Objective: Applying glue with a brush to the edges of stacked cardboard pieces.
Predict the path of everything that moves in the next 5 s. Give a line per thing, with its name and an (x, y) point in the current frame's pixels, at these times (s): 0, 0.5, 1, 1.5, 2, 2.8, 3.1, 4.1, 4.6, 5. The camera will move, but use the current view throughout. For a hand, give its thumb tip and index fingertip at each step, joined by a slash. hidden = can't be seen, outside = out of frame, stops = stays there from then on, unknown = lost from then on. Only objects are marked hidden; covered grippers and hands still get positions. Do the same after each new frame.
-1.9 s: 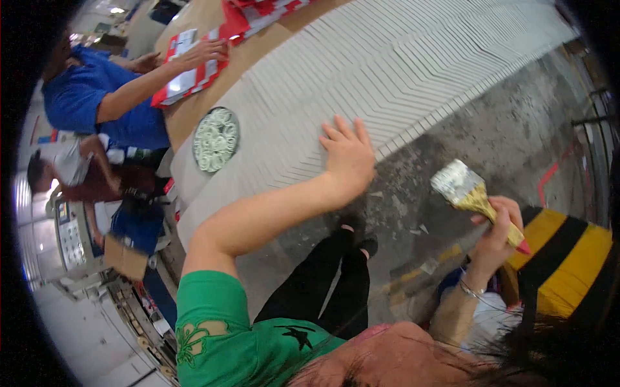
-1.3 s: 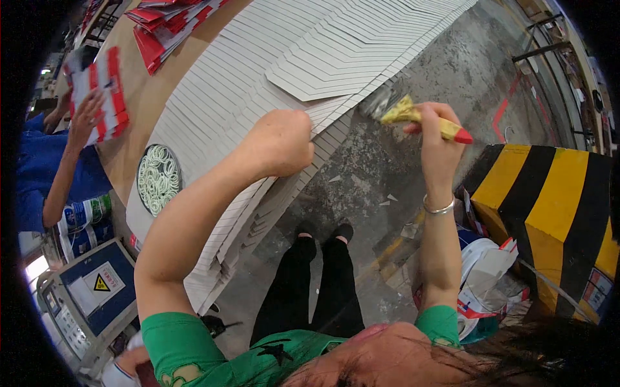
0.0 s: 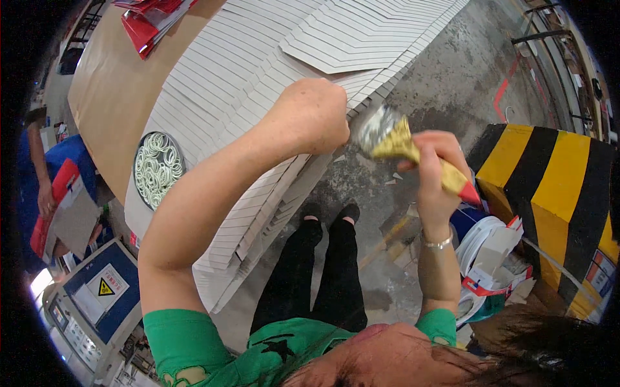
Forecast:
yellow glue brush with red tip: (411, 148) (414, 151) (405, 193) (400, 228) (371, 195) (337, 240) (332, 251) (360, 286) (331, 274) (319, 255)
fanned stack of white cardboard pieces: (329, 77) (326, 74) (318, 71) (281, 132) (277, 136) (268, 139) (270, 141) (261, 165) (243, 192) (230, 200)
left hand: (327, 122)/(318, 122) (330, 119)/(315, 119) (337, 121)/(318, 114) (283, 199)/(257, 159) (267, 193)/(261, 192) (272, 197)/(263, 190) (271, 196)/(263, 190) (285, 232)/(251, 199) (238, 245)/(226, 231) (234, 253)/(226, 242)
right hand: (416, 153)/(413, 157) (422, 150)/(418, 152) (431, 195)/(421, 194) (430, 228)/(417, 227) (388, 185)/(384, 184) (354, 235)/(353, 234) (339, 242)/(339, 241) (384, 293)/(375, 287) (354, 279)/(345, 274) (327, 259)/(324, 258)

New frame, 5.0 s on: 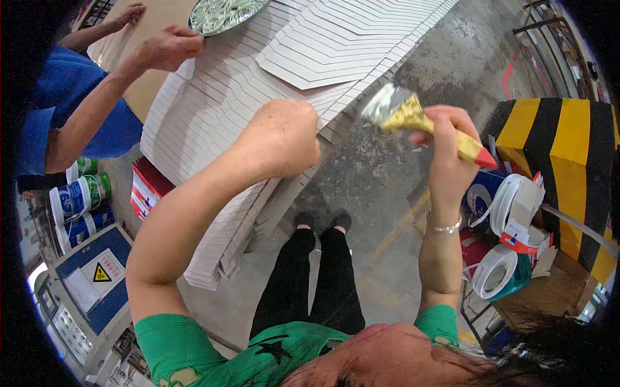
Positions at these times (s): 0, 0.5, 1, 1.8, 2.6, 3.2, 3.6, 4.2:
yellow glue brush with red tip: (420, 120) (400, 161) (387, 178) (398, 200) (377, 228) (350, 207) (350, 223) (347, 214)
fanned stack of white cardboard pieces: (320, 66) (315, 67) (310, 68) (318, 67) (273, 122) (267, 129) stops
left hand: (304, 142)/(293, 133) (307, 140)/(294, 137) (308, 139)/(296, 137) (317, 134)/(303, 130) (259, 195)/(249, 175) (258, 201)/(256, 185) (264, 201)/(256, 193) (262, 202)/(258, 190)
right hand: (430, 122)/(426, 124) (404, 159)/(403, 161) (394, 172)/(395, 173) (419, 200)/(410, 198) (401, 227)/(391, 225) (365, 201)/(362, 202) (357, 217)/(356, 219) (350, 216)/(349, 219)

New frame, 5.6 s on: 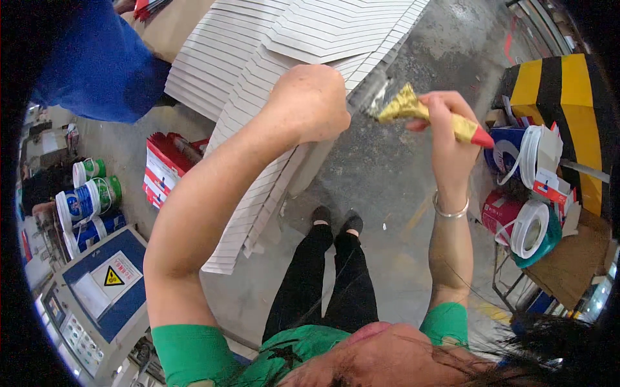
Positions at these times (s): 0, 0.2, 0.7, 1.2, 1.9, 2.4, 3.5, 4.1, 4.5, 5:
yellow glue brush with red tip: (420, 110) (446, 155) (442, 203) (428, 207) (386, 151) (383, 157) (364, 191) (358, 206) (363, 195) (370, 182)
fanned stack of white cardboard pieces: (327, 34) (318, 39) (279, 82) (298, 70) (295, 70) (294, 70) (291, 76) (289, 78) (287, 78) (294, 72)
left hand: (324, 111)/(315, 109) (326, 112)/(311, 91) (303, 157)/(280, 122) (291, 161)/(288, 116) (273, 169)/(281, 132) (275, 168)/(282, 130) (284, 170)/(283, 128) (280, 169)/(285, 126) (286, 169)/(282, 129) (281, 165)/(278, 129)
right hand: (436, 106)/(429, 110) (478, 152)/(460, 152) (473, 199)/(456, 198) (455, 202)/(441, 201) (401, 150)/(396, 154) (395, 157)/(396, 162) (382, 181)/(382, 188) (369, 199)/(373, 200) (364, 203)/(370, 203) (378, 185)/(382, 188)

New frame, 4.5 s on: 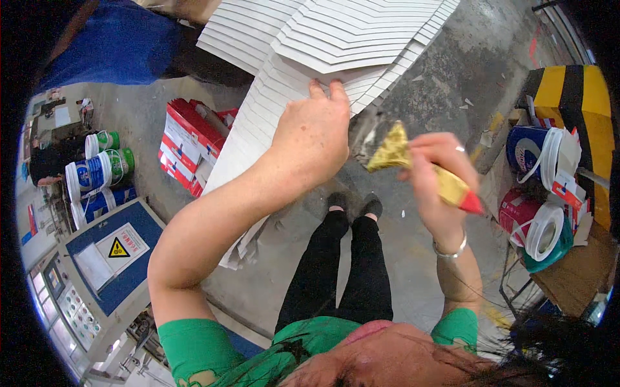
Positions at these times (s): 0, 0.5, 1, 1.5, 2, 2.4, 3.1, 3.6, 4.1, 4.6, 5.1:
yellow glue brush with red tip: (409, 158) (417, 145) (474, 195) (488, 211) (452, 188) (405, 170) (403, 170) (393, 179) stops
fanned stack of white cardboard pieces: (339, 34) (346, 29) (351, 32) (351, 32) (358, 24) (340, 37) (339, 41) (332, 45) (334, 49) stops
left hand: (324, 129)/(323, 90) (319, 126)/(319, 89) (339, 129)/(311, 91) (317, 119)/(299, 88) (304, 130)/(305, 88) (311, 128)/(315, 104) (316, 131)/(318, 111) (318, 130)/(319, 108) (322, 128)/(319, 110) stops
right hand: (409, 166)/(415, 166) (425, 148)/(428, 152) (500, 193)/(487, 194) (512, 212)/(499, 210) (473, 184)/(461, 186) (417, 161)/(414, 167) (426, 165)/(419, 170) (412, 172)/(410, 177) (397, 176)/(396, 179) (399, 177)/(398, 181) (405, 177)/(403, 180)

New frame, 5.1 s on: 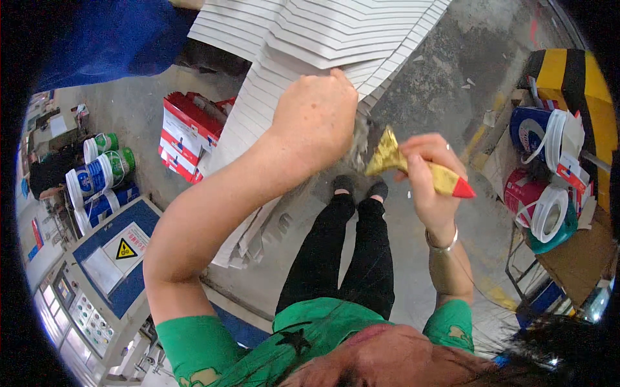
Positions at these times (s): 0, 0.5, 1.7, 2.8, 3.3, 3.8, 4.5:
yellow glue brush with red tip: (402, 162) (438, 187) (411, 155) hidden hidden hidden hidden
fanned stack of white cardboard pieces: (341, 29) (337, 29) (343, 25) outside stops
left hand: (330, 111)/(326, 92) (327, 114)/(324, 97) (323, 128)/(327, 89) outside unknown
right hand: (417, 160)/(415, 163) (452, 198)/(454, 181) (430, 171)/(429, 167) unknown

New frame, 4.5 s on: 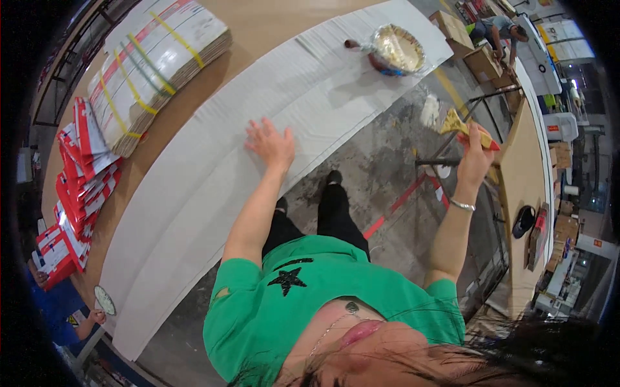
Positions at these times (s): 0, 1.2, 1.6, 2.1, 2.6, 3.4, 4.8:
yellow glue brush with red tip: (457, 124) (417, 46) (416, 45) hidden hidden (415, 50) (443, 98)
left hand: (286, 131)/(262, 121) (270, 142)/(249, 137) (272, 137)/(251, 132) (280, 134)/(256, 132) (279, 130)/(256, 128) (269, 141)/(249, 136) (280, 131)/(256, 126)
right hand: (473, 125)/(470, 122) (422, 37)/(422, 43) (421, 35)/(420, 40) (425, 45)/(421, 49) (427, 38)/(428, 46) (430, 49)/(429, 50) (465, 116)/(452, 113)

